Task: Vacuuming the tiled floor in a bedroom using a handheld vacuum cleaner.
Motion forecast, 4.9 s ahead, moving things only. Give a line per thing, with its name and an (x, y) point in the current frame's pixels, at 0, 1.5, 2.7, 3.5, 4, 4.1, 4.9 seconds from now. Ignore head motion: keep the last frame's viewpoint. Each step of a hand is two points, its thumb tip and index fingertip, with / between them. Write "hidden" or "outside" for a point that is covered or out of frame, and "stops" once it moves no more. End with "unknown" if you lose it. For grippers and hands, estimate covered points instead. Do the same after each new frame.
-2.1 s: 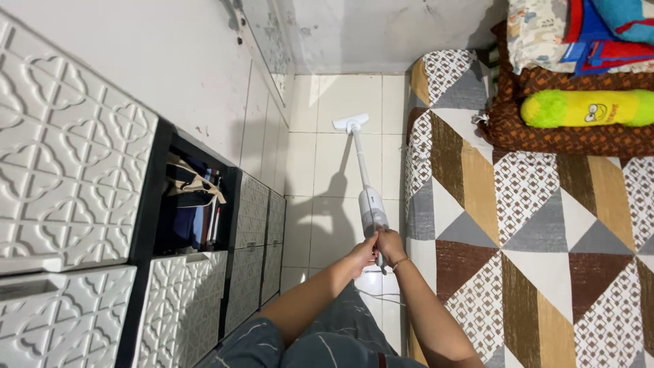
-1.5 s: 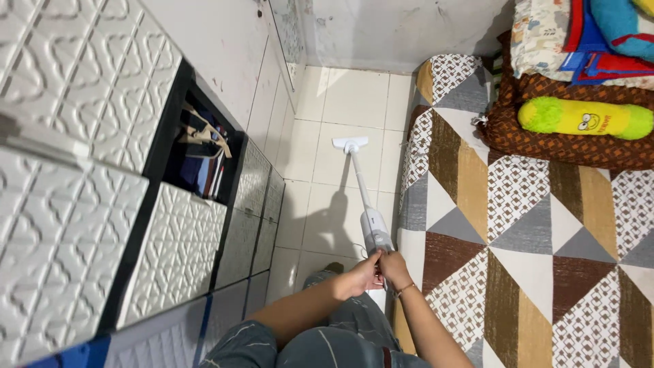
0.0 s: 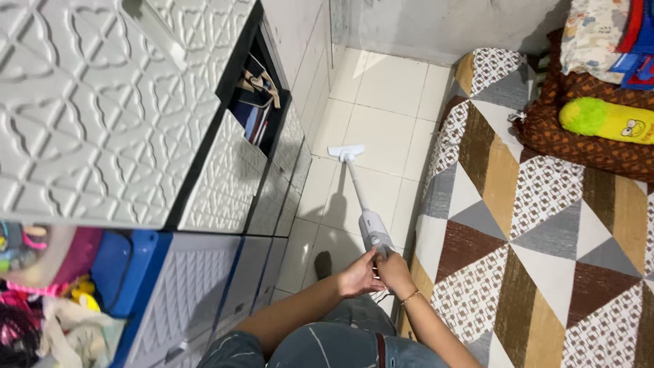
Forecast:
white stick vacuum cleaner: (365, 209) (343, 185) (344, 190) (358, 238) (339, 179) (336, 169) (338, 137)
left hand: (375, 246)/(392, 266) (361, 229)/(359, 250) (356, 230)/(363, 251) (376, 279)/(384, 298) (340, 212)/(353, 221) (336, 199)/(349, 207) (336, 168)/(348, 176)
right hand: (378, 254)/(383, 257) (357, 225)/(354, 237) (356, 238)/(355, 242) (372, 287)/(372, 288) (340, 216)/(347, 219) (336, 203)/(344, 206) (336, 170)/(342, 175)

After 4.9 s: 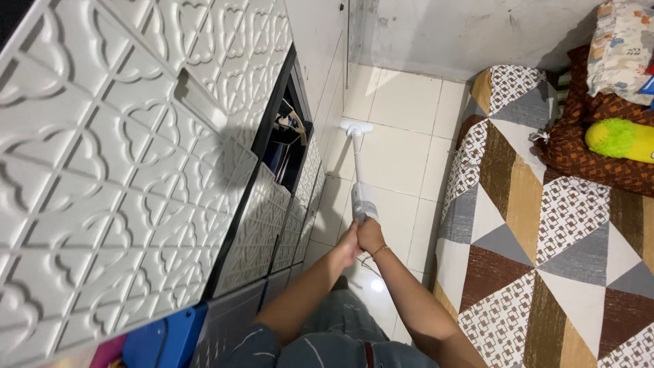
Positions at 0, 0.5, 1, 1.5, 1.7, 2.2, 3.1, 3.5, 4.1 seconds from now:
white stick vacuum cleaner: (360, 182) (366, 245) (378, 327) outside outside (331, 348) (322, 335) (326, 332) (337, 334)
left hand: (357, 219)/(369, 226) (373, 289)/(390, 291) outside outside outside outside outside outside outside
right hand: (357, 222)/(363, 225) (375, 292)/(378, 291) outside outside outside outside outside outside outside

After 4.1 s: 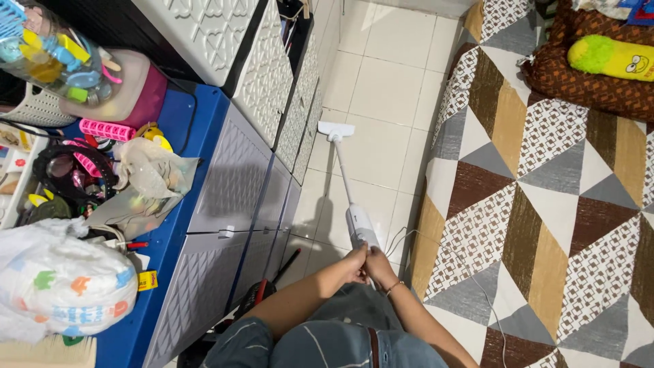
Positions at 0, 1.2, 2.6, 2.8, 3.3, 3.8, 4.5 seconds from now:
white stick vacuum cleaner: (352, 202) (357, 228) (368, 225) (375, 205) (375, 222) (380, 283) (397, 231)
left hand: (368, 241)/(373, 264) (384, 270)/(390, 288) (393, 270)/(400, 282) (396, 246)/(404, 257) (400, 266)/(408, 281) (423, 330)/(435, 353) (420, 278)/(425, 292)
right hand: (365, 250)/(362, 255) (381, 276)/(382, 286) (390, 278)/(393, 276) (393, 253)/(396, 251) (401, 275)/(403, 273) (424, 351)/(425, 343) (420, 287)/(426, 279)

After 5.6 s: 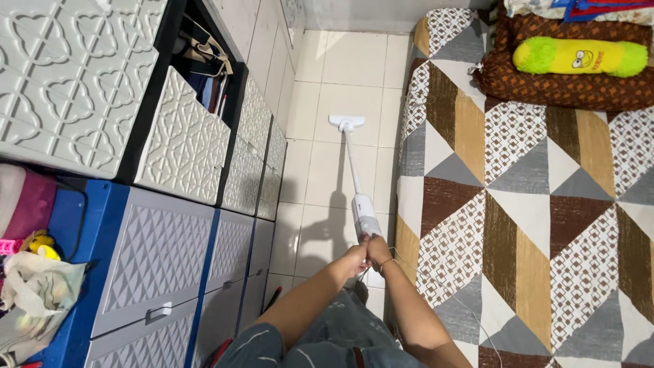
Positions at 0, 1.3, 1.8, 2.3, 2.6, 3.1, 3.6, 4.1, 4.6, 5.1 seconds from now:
white stick vacuum cleaner: (358, 193) (380, 332) (389, 264) (388, 188) (392, 175) (393, 212) (374, 290) (368, 355) outside outside
left hand: (367, 234)/(372, 250) outside (402, 334)/(397, 346) (385, 245)/(385, 238) (385, 237)/(386, 233) (388, 275)/(390, 271) (375, 342)/(378, 350) outside outside outside
right hand: (364, 234)/(366, 241) outside (398, 326)/(391, 336) (386, 225)/(380, 234) (393, 210)/(390, 226) (397, 252)/(399, 267) (374, 332)/(368, 348) outside outside outside

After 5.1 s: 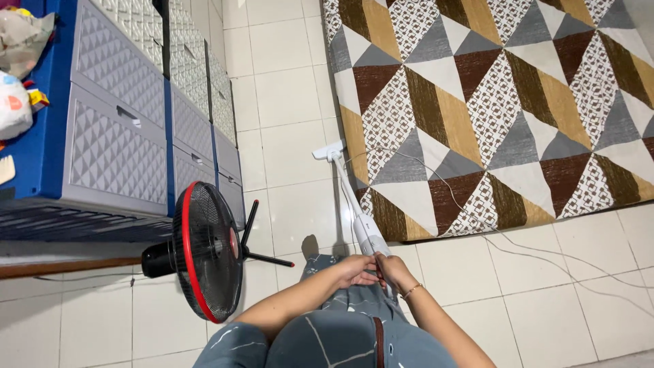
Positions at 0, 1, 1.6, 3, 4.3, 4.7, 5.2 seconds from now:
white stick vacuum cleaner: (359, 214) (377, 240) (328, 179) (279, 133) (307, 210) (313, 221) (287, 225)
left hand: (373, 257)/(380, 263) (410, 284)/(413, 299) (348, 221)/(353, 224) (301, 169)/(306, 167) (346, 243)/(348, 236) (289, 259)/(285, 254) (253, 272)/(242, 269)
right hand: (376, 251)/(378, 269) (409, 282)/(410, 302) (344, 209)/(346, 226) (294, 158)/(302, 168) (334, 236)/(344, 237) (341, 248)/(353, 251) (312, 255)/(320, 262)

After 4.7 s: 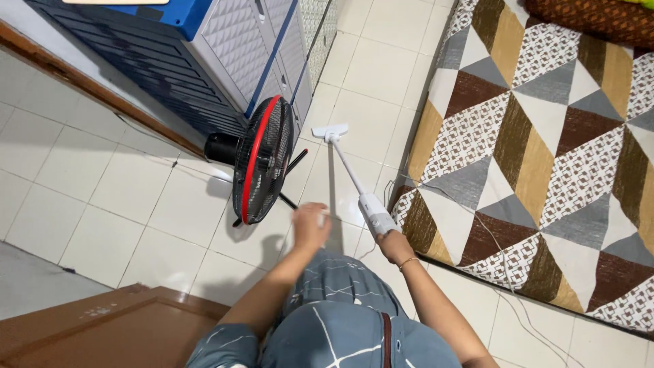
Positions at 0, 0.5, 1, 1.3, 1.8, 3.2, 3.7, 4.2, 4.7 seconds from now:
white stick vacuum cleaner: (363, 194) (335, 186) (307, 171) (308, 169) (307, 165) (287, 174) (302, 177) (309, 176) (321, 199)
black and red standing fan: (260, 160) (260, 160) (260, 160) (260, 160) (253, 152) (209, 213) (186, 188) (172, 177) (166, 181)
left hand: (328, 216)/(326, 210) (290, 211)/(282, 203) (293, 205)/(290, 204) (289, 201)/(286, 194) (253, 195)/(211, 178) (198, 260)/(160, 251) (179, 236)/(138, 226) (168, 222)/(125, 214) (296, 240)/(296, 244)
right hand: (378, 232)/(386, 241) (345, 224)/(348, 236) (304, 207)/(298, 218) (307, 201)/(300, 209) (303, 202)/(302, 207) (269, 198)/(274, 205) (298, 202)/(295, 214) (310, 208)/(311, 219) (332, 236)/(336, 245)

